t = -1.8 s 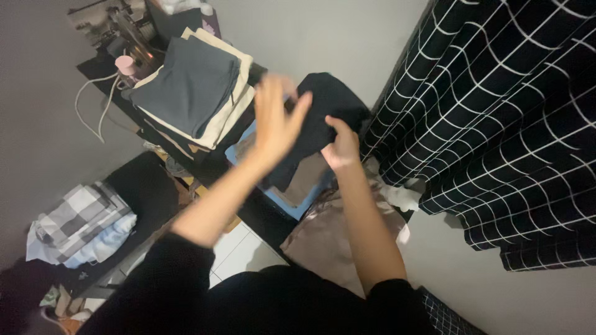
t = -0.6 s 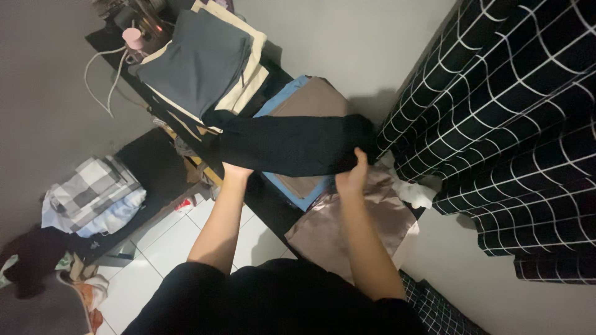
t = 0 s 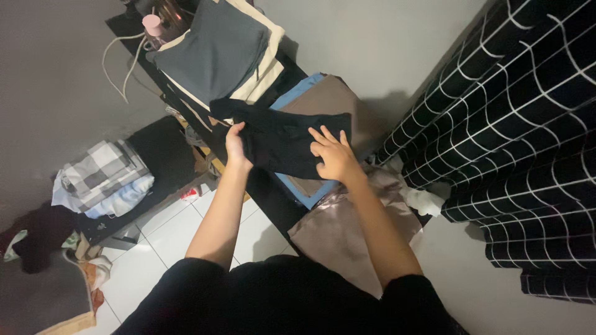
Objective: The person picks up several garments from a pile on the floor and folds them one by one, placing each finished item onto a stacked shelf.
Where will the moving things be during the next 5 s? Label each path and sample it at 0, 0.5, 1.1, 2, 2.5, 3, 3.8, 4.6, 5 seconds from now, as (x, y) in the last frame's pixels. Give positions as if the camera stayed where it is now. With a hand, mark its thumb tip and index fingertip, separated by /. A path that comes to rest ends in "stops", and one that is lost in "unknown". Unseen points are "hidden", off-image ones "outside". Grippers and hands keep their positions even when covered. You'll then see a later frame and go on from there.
plain black garment: (287, 141) (319, 141) (307, 131) (345, 139) (389, 146) (371, 140) (316, 130) (313, 127) (307, 120)
left hand: (243, 123)/(256, 118) (337, 150)/(327, 123) (325, 152)/(311, 128) (328, 119)/(332, 126) (314, 153)/(299, 137) (283, 117)/(277, 121) (282, 124)/(272, 120) (302, 160)/(294, 164) (274, 127)/(270, 132)
right hand: (324, 164)/(320, 156) (330, 180)/(326, 155) (347, 150)/(352, 126) (359, 141)/(352, 134) (401, 151)/(397, 147) (380, 140)/(374, 132) (348, 120)/(354, 119) (346, 126)/(351, 120) (312, 137)/(317, 116)

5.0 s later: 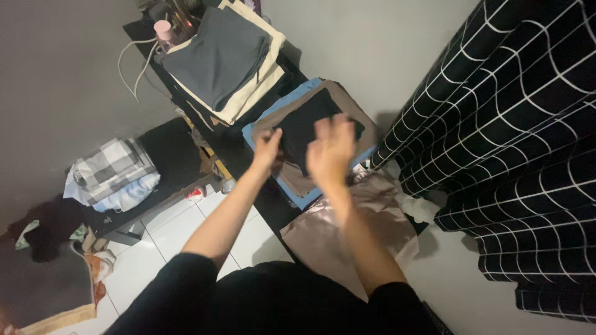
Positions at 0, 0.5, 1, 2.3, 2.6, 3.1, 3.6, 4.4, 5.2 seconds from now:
black cloth with thin white stripes: hidden hidden hidden (62, 100) (62, 100) (62, 100) (62, 100) (156, 113) (169, 121)
small black cloth item: hidden hidden hidden (228, 149) (212, 143) (184, 156) (135, 157) stops
left hand: (279, 131)/(276, 136) (276, 137)/(268, 132) (209, 203)/(194, 173) (120, 217)/(112, 192) (144, 222)/(142, 204) (137, 212)/(133, 194) (141, 214)/(138, 198) (137, 214)/(135, 201) (135, 215)/(134, 203)
right hand: (316, 142)/(322, 121) (305, 169)/(289, 140) (227, 205)/(215, 172) (211, 170)/(222, 157) (220, 156)/(232, 156) (219, 152)/(235, 144) (206, 133)/(215, 125) (203, 129)/(218, 126) (166, 143)/(162, 128)

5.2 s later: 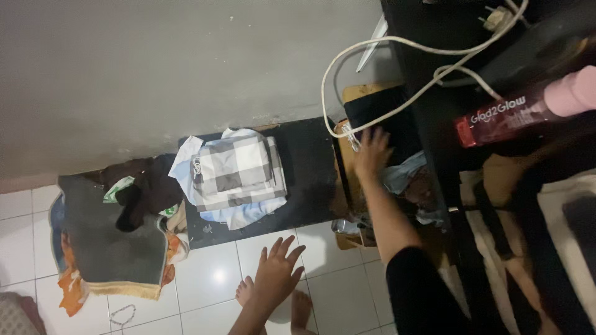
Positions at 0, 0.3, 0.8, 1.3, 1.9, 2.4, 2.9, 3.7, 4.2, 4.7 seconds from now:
black cloth with thin white stripes: (384, 121) (390, 118) (370, 172) (334, 206) (319, 253) (236, 173) (227, 189) stops
light grey floral cloth with pink border: (402, 173) (402, 173) (402, 173) (402, 173) (402, 173) (402, 173) (402, 173) (376, 179) (319, 238) (304, 188)
white power cord with plug: (400, 84) (400, 84) (400, 84) (373, 107) (366, 104) stops
left hand: (301, 269)/(303, 245) (296, 261)/(297, 239) (274, 204)/(293, 205) (306, 167)/(306, 164) (277, 200)/(291, 208) (198, 209)/(190, 187) (250, 231)/(247, 213) (271, 239)/(271, 225) (303, 235)/(298, 233) (293, 222)/(274, 200)
right hand: (357, 147)/(367, 125) (389, 146)/(393, 135) (385, 178)/(381, 174) (356, 208)/(357, 200) (323, 240)/(318, 233) (264, 206)/(253, 205) (364, 180)/(389, 180) (393, 171)/(421, 159) (345, 234)/(358, 216) (391, 190)/(407, 178)

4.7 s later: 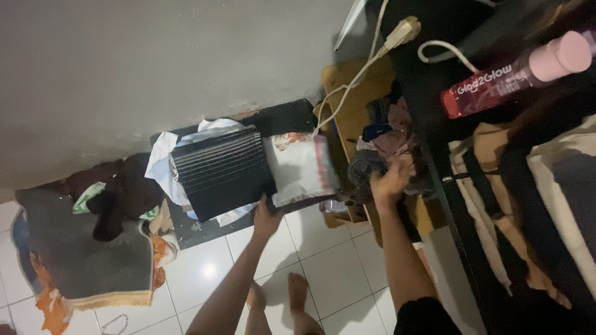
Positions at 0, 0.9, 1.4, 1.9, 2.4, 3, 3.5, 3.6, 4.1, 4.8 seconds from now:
dusty pink garment: (396, 138) (402, 187) (320, 203) (320, 228) (309, 289) (321, 298) outside outside outside outside
left hand: (283, 213)/(262, 192) (286, 242)/(278, 224) (289, 254)/(272, 209) (202, 304)/(211, 269) (123, 272)/(134, 265) (87, 287)/(101, 278) outside/(198, 294) (216, 311)/(216, 279) (372, 296)/(376, 263) (263, 203)/(255, 184)
right hand: (377, 170)/(391, 156) (398, 190)/(404, 195) (361, 215)/(356, 211) (381, 209)/(375, 198) (335, 258)/(334, 264) (410, 298)/(393, 273) outside outside outside (550, 326)/(527, 298)

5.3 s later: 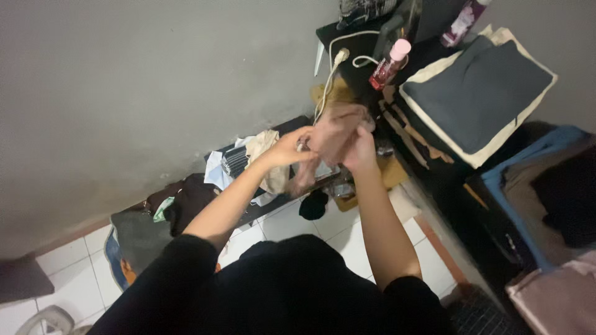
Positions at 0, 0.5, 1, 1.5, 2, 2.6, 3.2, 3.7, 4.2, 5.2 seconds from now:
dusty pink garment: (333, 135) (308, 140) (289, 143) (289, 133) (284, 132) (284, 118) (318, 167) (294, 174) (284, 146) (308, 124)
left hand: (312, 156)/(312, 129) (299, 95)/(307, 93) (295, 109)/(305, 113) (247, 107)/(242, 102) (241, 89)/(280, 89) (280, 87)/(292, 71) (330, 162)/(340, 160) (257, 149)/(244, 143) (197, 124)/(211, 111) (277, 175)/(276, 178)
right hand: (358, 123)/(345, 114) (361, 124)/(360, 115) (314, 131)/(315, 100) (352, 104)/(351, 89) (328, 120)/(336, 115) (284, 143)/(274, 135) (273, 161)/(260, 143) (277, 189)/(255, 174) (364, 148)/(365, 150) (336, 79)/(325, 74)

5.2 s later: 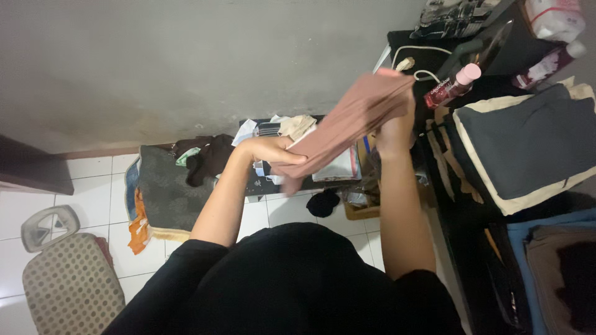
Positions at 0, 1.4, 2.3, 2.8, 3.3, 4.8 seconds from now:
dusty pink garment: (349, 121) (371, 127) (350, 139) (316, 127) (318, 149) (433, 238)
left hand: (301, 161)/(300, 164) (288, 129)/(293, 127) (321, 115)/(337, 106) (314, 77)/(335, 88) (318, 110)/(325, 117) (437, 196)/(444, 192)
right hand: (395, 83)/(385, 75) (483, 86)/(453, 60) (412, 77)/(420, 64) (342, 132)/(327, 138) (343, 143)/(333, 142) (479, 285)/(485, 280)

